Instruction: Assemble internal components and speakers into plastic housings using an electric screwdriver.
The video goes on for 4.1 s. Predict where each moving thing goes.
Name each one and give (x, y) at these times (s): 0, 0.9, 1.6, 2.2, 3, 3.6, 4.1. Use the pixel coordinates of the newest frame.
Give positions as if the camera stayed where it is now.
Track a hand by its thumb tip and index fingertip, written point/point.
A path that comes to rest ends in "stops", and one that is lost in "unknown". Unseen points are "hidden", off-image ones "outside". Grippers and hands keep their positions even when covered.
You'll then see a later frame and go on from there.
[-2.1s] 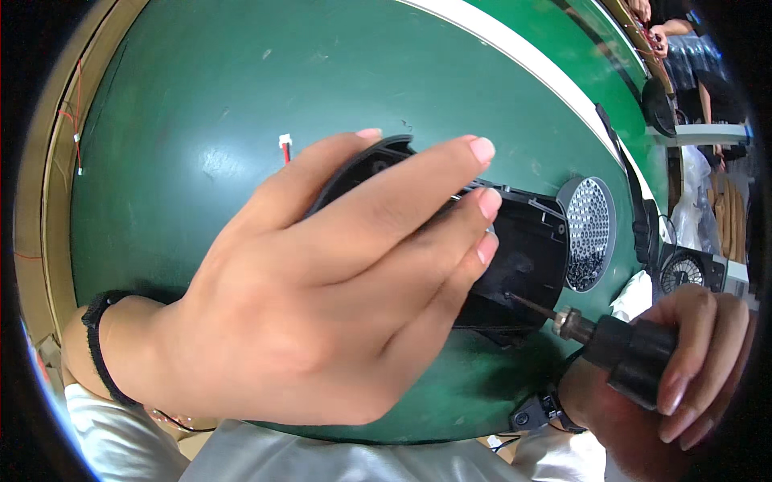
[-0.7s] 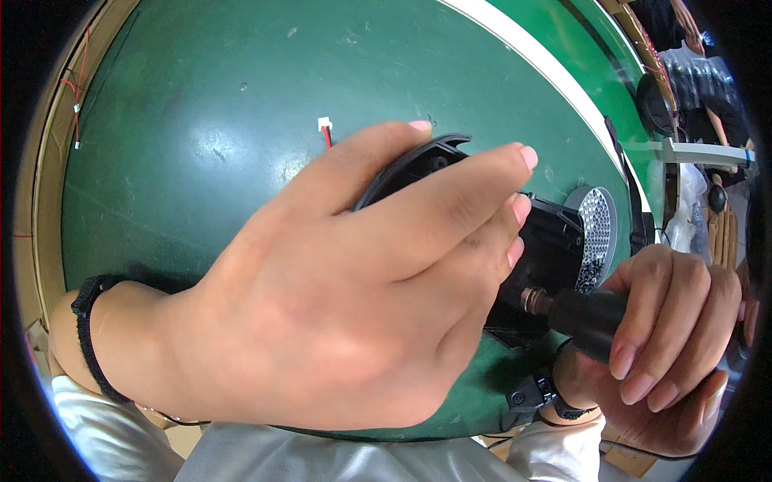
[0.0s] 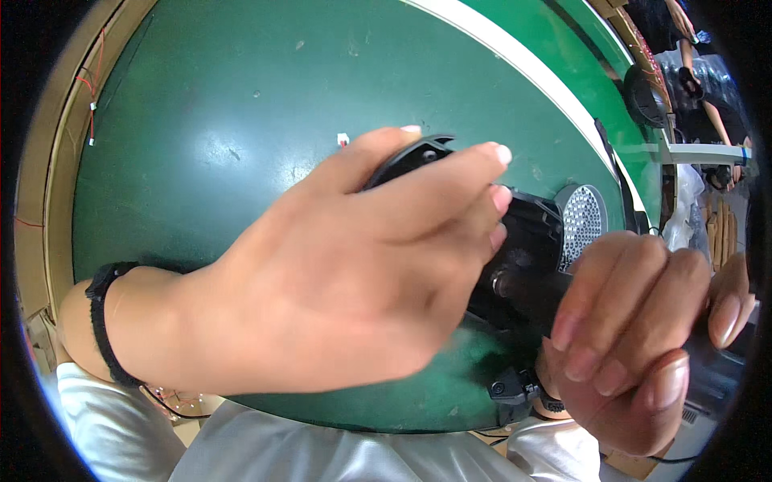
dark grey electric screwdriver: (663, 337) (697, 239) (698, 237) (676, 402) (677, 408) (667, 383) (661, 379)
black plastic housing with speaker: (470, 229) (445, 258) (445, 259) (531, 306) (532, 337) (474, 261) (474, 263)
left hand: (422, 262)/(475, 235) (386, 373)/(410, 304) (389, 341)/(415, 293) (471, 374)/(501, 339) (479, 389)/(506, 342) (404, 297)/(446, 279) (452, 293)/(459, 292)
right hand: (670, 395)/(728, 292) (697, 211)/(708, 192) (700, 212)/(710, 190) (657, 443)/(659, 419) unknown

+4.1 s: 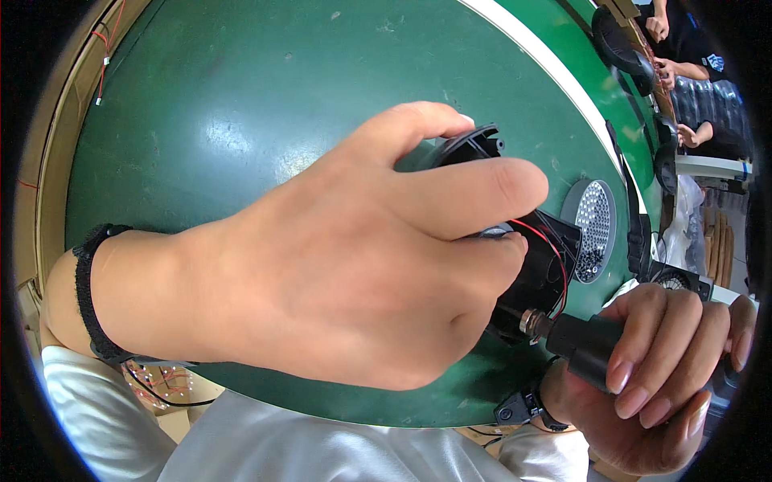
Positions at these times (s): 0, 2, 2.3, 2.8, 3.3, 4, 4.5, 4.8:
dark grey electric screwdriver: (669, 368) (705, 313) stops
black plastic housing with speaker: (507, 241) (477, 247) (449, 229) (440, 218) (472, 245) outside outside outside
left hand: (482, 272)/(491, 270) (402, 283)/(502, 242) (386, 278)/(497, 153) (380, 271)/(489, 115) (386, 283)/(464, 96) (326, 43)/(334, 5) (317, 9)/(329, 11) (312, 35)/(317, 35)
right hand: (694, 405)/(726, 332) outside outside outside (454, 312)/(546, 211) outside (145, 459)/(138, 423) outside

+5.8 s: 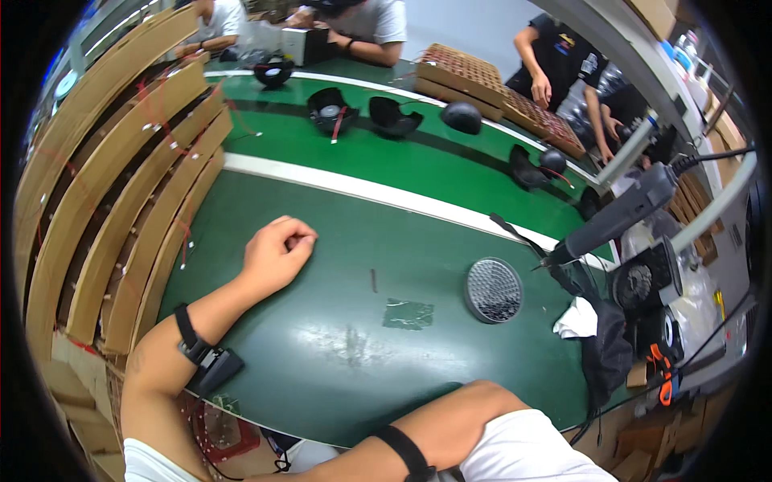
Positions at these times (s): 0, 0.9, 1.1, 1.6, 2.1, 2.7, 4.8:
black plastic housing with speaker: (393, 118) (393, 118) (393, 118) (373, 115) (394, 247) (408, 337) (399, 338)
left hand: (309, 241)/(310, 240) (314, 208)/(336, 209) (334, 226)/(344, 196) (336, 254)/(331, 220) (342, 275)/(332, 218) (377, 363)/(393, 298) (382, 370)/(400, 332)
right hand: outside (279, 268)/(276, 249) (304, 211)/(307, 201) (362, 120)/(398, 114) (394, 272)/(429, 208) (494, 379)/(511, 322) (632, 255)/(615, 234)

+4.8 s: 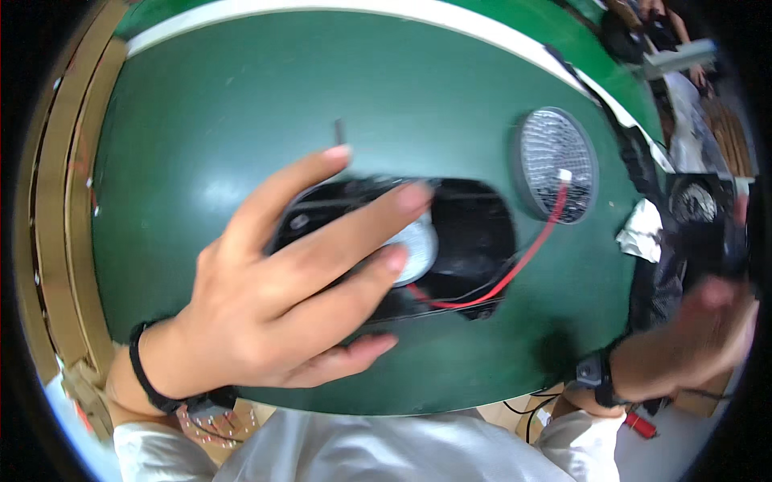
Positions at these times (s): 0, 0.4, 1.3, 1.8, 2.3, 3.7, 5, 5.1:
dark grey electric screwdriver: hidden (697, 163) (682, 185) (738, 237) (698, 342) (662, 341) (747, 241) (748, 212)
black plastic housing with speaker: (398, 249) (395, 247) (396, 246) (382, 247) (385, 240) (396, 226) (385, 237) (380, 239)
left hand: (367, 321)/(397, 258) (347, 319)/(368, 262) (341, 318)/(359, 258) (358, 321)/(370, 256) (353, 292)/(357, 259) (380, 251)/(364, 250) (383, 369)/(363, 258) (382, 381)/(343, 252)

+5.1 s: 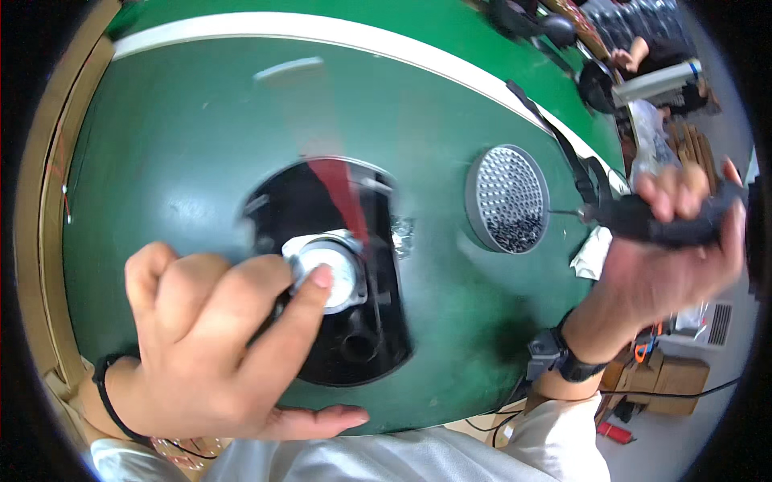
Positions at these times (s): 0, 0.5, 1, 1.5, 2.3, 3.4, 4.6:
dark grey electric screwdriver: (700, 221) (642, 213) (647, 218) (648, 214) (651, 312) (617, 261) (656, 270)
black plastic housing with speaker: (328, 272) (326, 268) (324, 266) (327, 268) (322, 256) (323, 253) (310, 289)
left hand: (339, 402)/(296, 284) (306, 348)/(317, 281) (302, 347)/(309, 278) (307, 347)/(316, 282) (320, 325)/(304, 297) (317, 325)/(309, 294) unknown
right hand: (721, 214)/(704, 161) (656, 185)/(647, 137) (648, 185)/(644, 144) (652, 188)/(649, 139) (683, 389)/(661, 379) (543, 448)/(615, 309) (364, 341)/(402, 266)

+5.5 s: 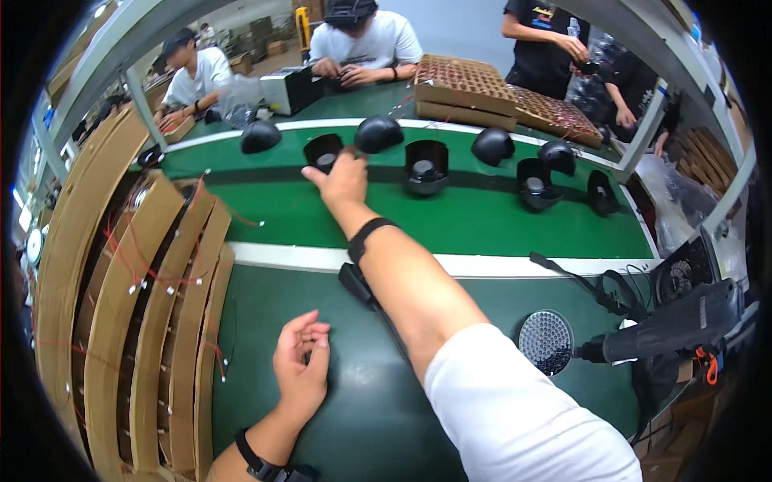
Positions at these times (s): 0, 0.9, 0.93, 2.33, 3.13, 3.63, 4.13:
dark grey electric screwdriver: (669, 328) (669, 328) (669, 328) (669, 328) (669, 328) (669, 328) (686, 338)
black plastic housing with speaker: (328, 157) (260, 177) stops
black plastic housing with speaker: (426, 166) (423, 167) (417, 171) (440, 387) (440, 393) stops
left hand: (323, 342)/(313, 314) (335, 336)/(333, 312) (334, 336)/(332, 313) (437, 407)/(428, 374) (442, 409)/(432, 377) (436, 409)/(432, 397) (434, 423)/(445, 391)
right hand: (311, 173)/(351, 152) (404, 177)/(443, 165) (405, 178)/(442, 166) (457, 415)/(462, 356) (454, 419)/(463, 360) (456, 416)/(465, 352) (664, 319)/(698, 290)

